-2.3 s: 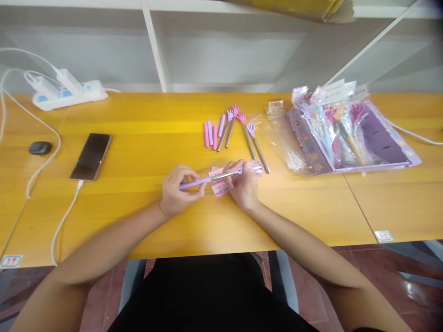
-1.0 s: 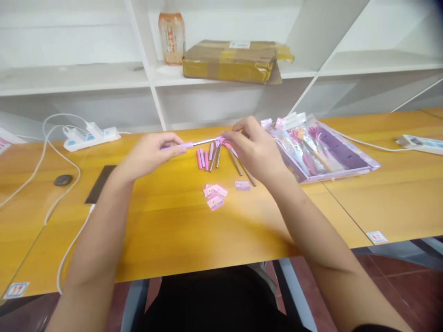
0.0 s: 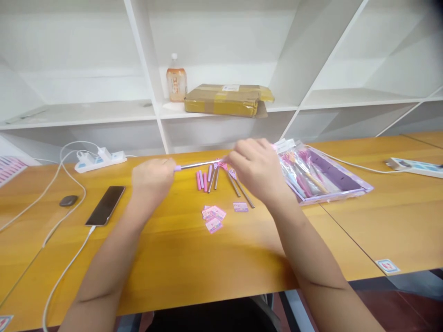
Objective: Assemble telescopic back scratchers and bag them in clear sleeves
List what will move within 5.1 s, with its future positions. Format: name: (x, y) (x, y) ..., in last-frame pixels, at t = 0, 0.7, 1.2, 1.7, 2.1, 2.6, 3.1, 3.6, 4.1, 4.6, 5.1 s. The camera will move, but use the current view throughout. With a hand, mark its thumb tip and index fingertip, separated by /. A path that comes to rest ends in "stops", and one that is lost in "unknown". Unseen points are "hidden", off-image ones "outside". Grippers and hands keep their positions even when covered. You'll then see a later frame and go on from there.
purple telescopic back scratcher: (196, 165) (211, 143) (213, 143) (199, 159) (195, 167) (197, 142) (211, 146) (209, 144) (203, 154) (197, 171) (196, 172)
left hand: (172, 165)/(163, 177) (118, 157)/(109, 163) (119, 156)/(108, 165) unknown
right hand: (232, 153)/(233, 164) (305, 125)/(313, 135) (304, 126)/(317, 133) (229, 148)/(227, 157) (220, 160)/(220, 166) (273, 131)/(275, 139) (296, 136)/(300, 135) (296, 132)/(296, 133) (244, 143)/(242, 148) (212, 167)/(215, 170) (211, 169)/(212, 174)

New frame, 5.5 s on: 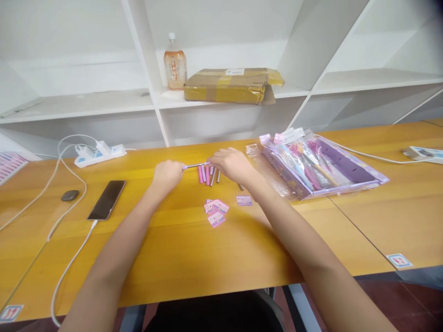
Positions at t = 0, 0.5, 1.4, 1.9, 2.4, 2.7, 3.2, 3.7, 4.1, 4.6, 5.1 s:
purple telescopic back scratcher: (197, 165) (199, 143) (200, 143) (198, 158) (189, 166) (190, 166) (190, 167) (192, 169) (192, 167) (190, 154) (209, 159)
clear plastic sleeve: hidden hidden hidden hidden hidden hidden hidden (265, 173) (265, 174) (266, 168) (213, 138)
left hand: (183, 169)/(181, 174) (120, 154)/(121, 158) (122, 153)/(120, 156) (179, 163)/(179, 169) (176, 169)/(172, 175) (178, 170)/(174, 176) (178, 171)/(174, 177) (180, 172)/(176, 179) (181, 171)/(177, 179) (184, 164)/(189, 158) (218, 179)/(217, 177)
right hand: (209, 165)/(211, 167) (279, 132)/(273, 134) (280, 132)/(281, 137) (215, 153)/(214, 159) (238, 146)/(239, 153) (260, 137)/(258, 142) (261, 126)/(259, 131) (266, 147)/(264, 149) (255, 174)/(262, 171) (255, 145)/(259, 150) (223, 145)/(223, 149)

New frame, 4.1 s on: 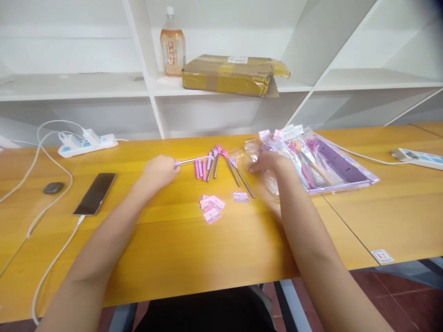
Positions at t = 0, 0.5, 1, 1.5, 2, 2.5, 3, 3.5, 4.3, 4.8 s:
purple telescopic back scratcher: (188, 161) (186, 148) (207, 154) (219, 132) (214, 152) (205, 160) (191, 152) (187, 151) (172, 147) (169, 140)
clear plastic sleeve: (262, 171) (265, 165) (214, 129) (216, 129) (143, 120) (150, 131) (148, 126) (155, 132) (141, 130) (165, 135)
left hand: (176, 165)/(172, 174) (179, 157)/(185, 151) (215, 175)/(215, 173) (214, 172)/(210, 176) (161, 124)/(161, 133) (166, 130)/(169, 137) (178, 136)/(176, 140) (174, 137)/(176, 141) (158, 128)/(170, 139) (194, 146)/(197, 157)
right hand: (251, 171)/(258, 168) (254, 141)/(258, 146) (224, 138)/(223, 143) (209, 144)/(210, 151) (221, 166)/(232, 166) (215, 170)/(226, 171) (205, 171)/(207, 165) (213, 181)/(208, 167) (203, 169)/(204, 168) (196, 169)/(209, 157)

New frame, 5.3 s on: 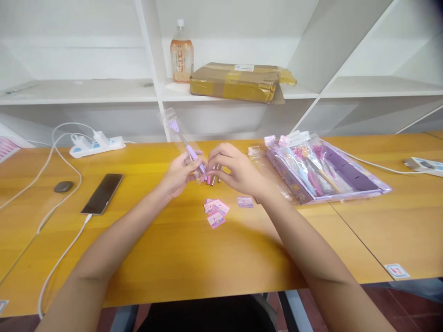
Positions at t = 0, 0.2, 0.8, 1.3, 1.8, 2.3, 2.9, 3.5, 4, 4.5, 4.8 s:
purple telescopic back scratcher: (188, 147) (183, 143) (187, 150) (180, 193) (181, 209) (182, 219) stops
clear plastic sleeve: (185, 144) (179, 137) (183, 144) (182, 185) (182, 206) (183, 217) (187, 217) stops
pink label card: (222, 207) (222, 207) (222, 207) (215, 194) (208, 183) (203, 174) (209, 168) (205, 173) (204, 170) (206, 173) (207, 174)
left hand: (205, 158)/(201, 154) (206, 159)/(201, 158) (207, 170)/(203, 167) (189, 158)/(186, 158) (196, 166)/(192, 167) (201, 168)/(196, 176) (205, 176)/(204, 176) (196, 163)/(201, 177) (207, 176)/(206, 177) (208, 180)/(208, 176) (210, 182)/(210, 178)
right hand: (209, 171)/(210, 173) (205, 167)/(209, 169) (197, 172)/(208, 171) (210, 219)/(216, 218) unknown

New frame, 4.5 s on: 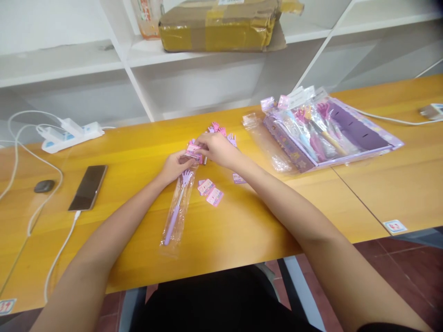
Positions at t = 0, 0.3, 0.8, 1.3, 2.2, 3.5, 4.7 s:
purple telescopic back scratcher: (177, 207) (177, 207) (177, 207) (180, 203) (181, 202) (223, 139) (305, 132)
clear plastic sleeve: (178, 205) (178, 205) (178, 205) (181, 200) (182, 200) (221, 130) (303, 130)
pink label card: (194, 153) (194, 154) (193, 156) (195, 153) (194, 153) (206, 89) (288, 100)
left hand: (197, 161)/(197, 157) (199, 162)/(199, 158) (198, 162)/(198, 157) (198, 164)/(193, 145) (197, 159)/(192, 144) (161, 134)/(175, 141) (179, 142)/(182, 148)
right hand: (197, 151)/(196, 151) (197, 156)/(197, 155) (195, 149)/(198, 149) (199, 145)/(198, 145) (194, 160)/(199, 159) (213, 134)/(220, 130) (314, 121)/(315, 116)

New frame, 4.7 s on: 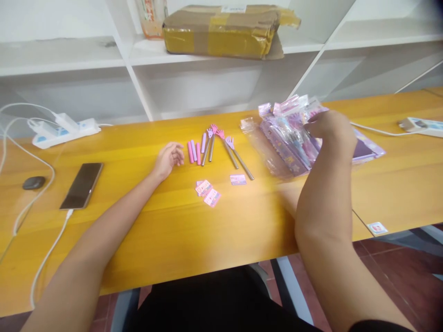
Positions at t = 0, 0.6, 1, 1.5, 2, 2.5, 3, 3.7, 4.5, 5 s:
metal rod with pink claw: (228, 149) (228, 149) (230, 150) (236, 133) (248, 108) (236, 114) (233, 113) (228, 117) (233, 122) (224, 130)
left hand: (178, 143)/(181, 149) (189, 159)/(195, 155) (192, 161)/(191, 162) (179, 155)/(180, 154) (187, 152)/(187, 156) (189, 154)/(188, 158) (188, 154)/(188, 159) (187, 154)/(188, 158) (188, 156)/(188, 160) (188, 158)/(190, 160)
right hand: (307, 128)/(308, 123) (270, 117)/(270, 120) (221, 142)/(227, 142) (230, 129)/(236, 137) (228, 94)/(234, 110) (224, 105)/(224, 117) (224, 104)/(222, 115) (222, 104)/(223, 118) (237, 90)/(226, 110) (221, 102)/(212, 121)

